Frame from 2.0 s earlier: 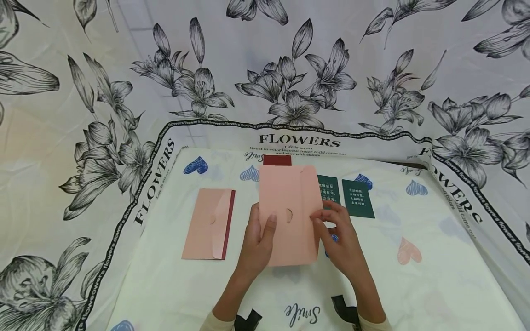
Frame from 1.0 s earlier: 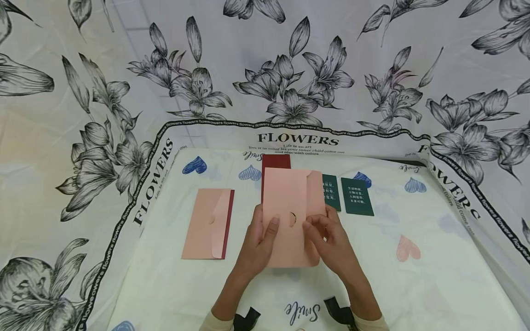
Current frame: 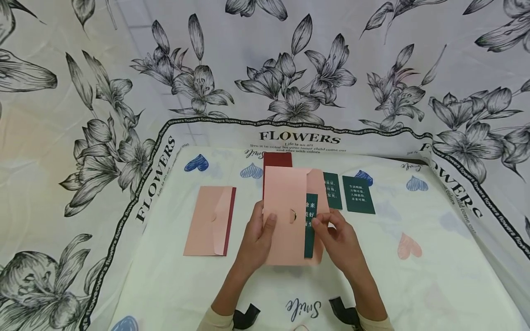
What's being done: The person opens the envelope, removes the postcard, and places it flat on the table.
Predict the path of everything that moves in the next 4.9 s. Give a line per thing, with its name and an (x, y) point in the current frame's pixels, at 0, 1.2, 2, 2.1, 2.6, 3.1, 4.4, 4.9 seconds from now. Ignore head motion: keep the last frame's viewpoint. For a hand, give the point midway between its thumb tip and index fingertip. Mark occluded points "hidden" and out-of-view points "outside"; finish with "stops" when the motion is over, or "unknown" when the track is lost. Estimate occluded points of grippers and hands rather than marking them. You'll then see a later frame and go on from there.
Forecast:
pink envelope: (291, 216) (281, 213) (269, 212) (268, 213) (267, 212) (267, 214) (269, 216) (275, 215)
green postcard with three lines of text: (311, 225) (324, 220) (366, 201) (370, 200) (386, 192) (388, 197) (387, 201) (384, 200)
left hand: (270, 208) (258, 206) (244, 205) (244, 205) (243, 205) (243, 208) (246, 208) (251, 209)
right hand: (307, 224) (340, 217) (389, 198) (393, 196) (408, 190) (408, 193) (402, 200) (377, 188)

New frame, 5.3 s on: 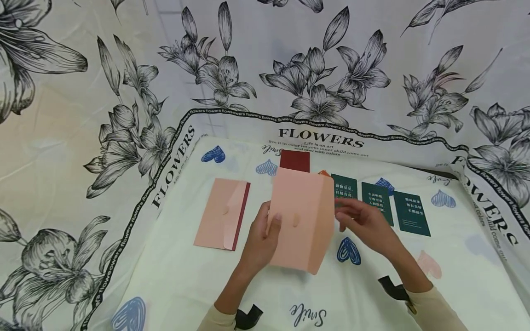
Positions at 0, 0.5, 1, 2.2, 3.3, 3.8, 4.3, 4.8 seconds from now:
pink envelope: (299, 220) (300, 223) (302, 224) (298, 223) (225, 209) (223, 209) (223, 213) (218, 212)
left hand: (276, 210) (282, 214) (288, 220) (283, 216) (207, 195) (207, 198) (207, 202) (219, 206)
right hand: (332, 209) (317, 221) (317, 225) (309, 225) (304, 231) (306, 230) (302, 226) (305, 190)

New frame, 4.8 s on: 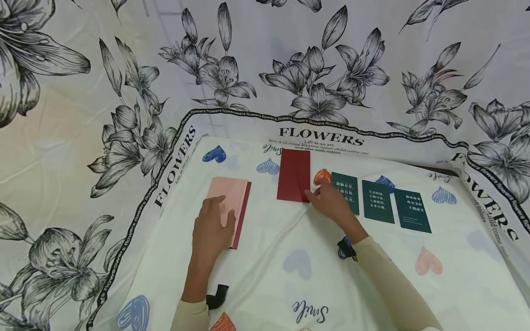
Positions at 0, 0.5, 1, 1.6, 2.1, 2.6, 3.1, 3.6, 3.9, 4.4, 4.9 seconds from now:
dark red envelope: (294, 175) (290, 175) (292, 174) (287, 186) (292, 201) (288, 217) (293, 224) (292, 229) (302, 233) (320, 235) (320, 244)
left hand: (221, 205) (238, 218) (241, 219) (267, 218) (284, 216) (281, 212) (291, 220) (293, 221) (291, 219) stops
right hand: (306, 188) (303, 187) (307, 188) (309, 210) (303, 231) (298, 242) (311, 225) (313, 226) (318, 227) (338, 228) (346, 227)

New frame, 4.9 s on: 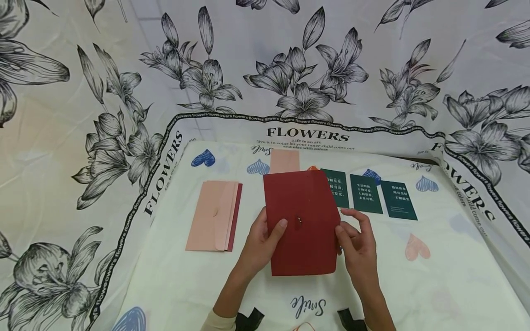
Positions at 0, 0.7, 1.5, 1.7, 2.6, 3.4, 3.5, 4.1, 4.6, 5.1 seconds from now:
dark red envelope: (300, 222) (304, 225) (301, 224) (300, 224) (289, 222) (275, 217) stops
green postcard with four large characters: hidden hidden (319, 236) (319, 236) (325, 232) (355, 228) (356, 229) (354, 237) stops
left hand: (279, 216) (289, 223) (285, 220) (282, 219) (271, 216) (254, 210) (254, 210) (254, 211) stops
right hand: (336, 221) (312, 235) (316, 233) (320, 232) (341, 226) (373, 222) (373, 224) (370, 233) (369, 235) (369, 237)

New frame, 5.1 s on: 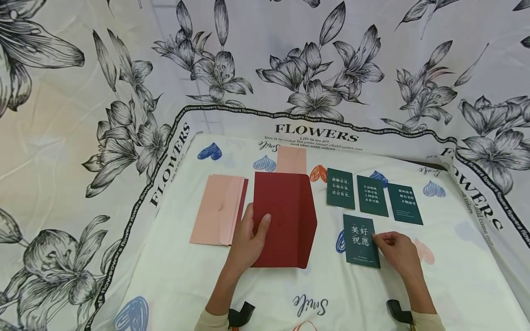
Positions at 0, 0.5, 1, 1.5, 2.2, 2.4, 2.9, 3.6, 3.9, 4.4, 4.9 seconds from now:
dark red envelope: (283, 220) (284, 222) (300, 228) (301, 232) (301, 233) (302, 233) (303, 236) (298, 234) (273, 223) (226, 208) (214, 206)
green postcard with four large characters: (361, 241) (360, 241) (374, 241) stops
left hand: (264, 212) (265, 213) (282, 217) (290, 223) (292, 227) (293, 227) (293, 228) (288, 226) (266, 216) (218, 200) (205, 197)
right hand: (374, 240) (370, 234) (323, 230) (317, 233) (315, 235) (317, 235) (317, 236) (310, 237) stops

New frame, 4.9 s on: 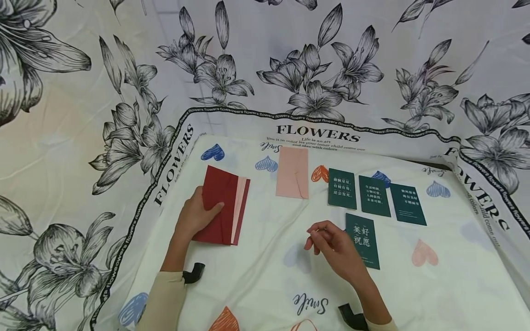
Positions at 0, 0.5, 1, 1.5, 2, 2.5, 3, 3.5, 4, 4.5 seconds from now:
pink envelope: (292, 172) (292, 172) (292, 172) (292, 172) (281, 170) (280, 167) (283, 162) (301, 192) (298, 210) (289, 222)
left hand: (207, 196) (203, 200) (206, 197) (240, 212) (266, 228) (272, 228) (269, 210) (278, 211) (276, 209) (273, 209)
right hand: (306, 234) (307, 235) (307, 220) (299, 178) (294, 177) (296, 176) (302, 190) (308, 216) (304, 228) (300, 226)

